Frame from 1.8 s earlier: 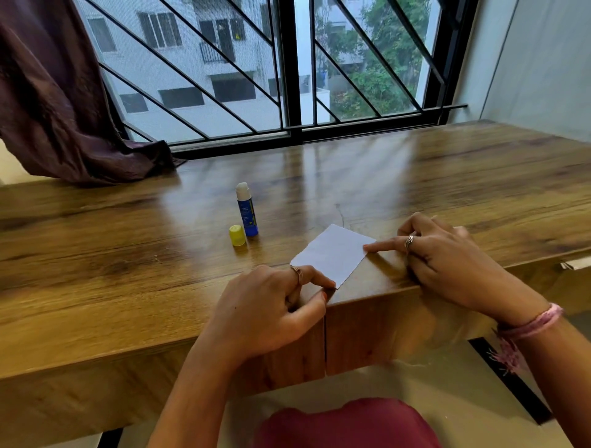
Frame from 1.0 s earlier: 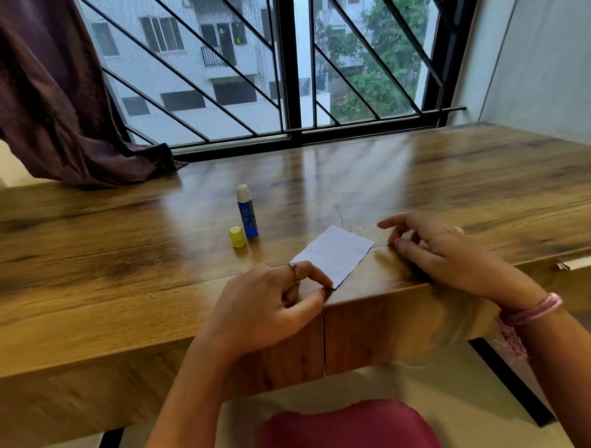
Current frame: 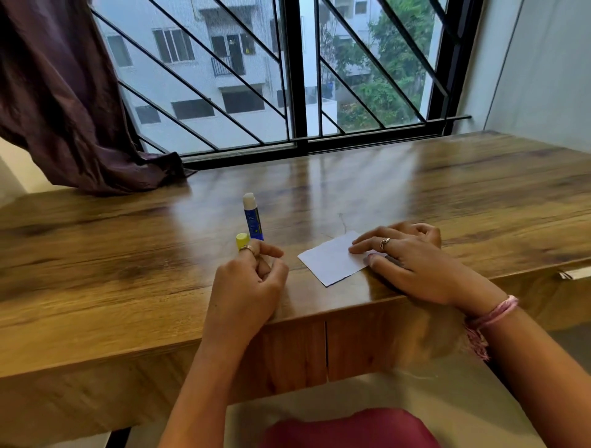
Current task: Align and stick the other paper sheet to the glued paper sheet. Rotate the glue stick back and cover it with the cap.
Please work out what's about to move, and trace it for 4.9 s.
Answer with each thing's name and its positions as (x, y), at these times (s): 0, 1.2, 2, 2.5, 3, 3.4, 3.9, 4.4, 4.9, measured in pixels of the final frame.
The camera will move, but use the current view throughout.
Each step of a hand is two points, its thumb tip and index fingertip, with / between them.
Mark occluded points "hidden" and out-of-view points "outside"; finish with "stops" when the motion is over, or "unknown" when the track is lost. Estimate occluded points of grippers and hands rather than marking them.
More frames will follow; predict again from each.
white paper sheet: (339, 257) (340, 243) (341, 243) (344, 238) stops
blue glue stick: (253, 219) (253, 219) (253, 220) (258, 207) (282, 213) (295, 224) stops
left hand: (279, 257)/(284, 254) (257, 218)/(230, 203) (268, 219)/(246, 209) (271, 209)/(260, 204) (281, 222)/(287, 205) (292, 233)/(295, 215) (291, 232)/(303, 218) stops
right hand: (367, 250)/(344, 248) (368, 228)/(347, 207) (356, 234)/(346, 210) (319, 247)/(321, 235) (308, 240)/(308, 234) (296, 256)/(308, 251) (299, 258)/(297, 252) (289, 260)/(306, 257) (291, 260)/(295, 254)

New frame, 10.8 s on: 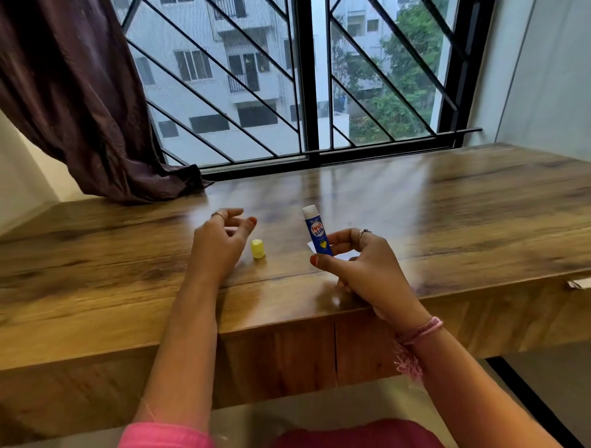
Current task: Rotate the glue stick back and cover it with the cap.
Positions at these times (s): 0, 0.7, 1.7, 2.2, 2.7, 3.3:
white paper sheet: (344, 253) (344, 253) (344, 253) (344, 253) (347, 245) (335, 229)
blue glue stick: (318, 233) (307, 241) (310, 237) (304, 230) (276, 225) (279, 215)
yellow glue stick cap: (258, 248) (286, 218) (295, 216) (294, 209) (269, 207) (276, 197)
left hand: (255, 217)/(245, 209) (278, 217)/(285, 209) (321, 247)/(303, 210) (314, 239)/(294, 191) (288, 232)/(273, 223) (288, 233)/(278, 220)
right hand: (311, 257)/(324, 240) (305, 261)/(314, 244) (311, 259)/(314, 243) (304, 257)/(311, 232) (374, 251)/(361, 241) (345, 240)/(331, 228)

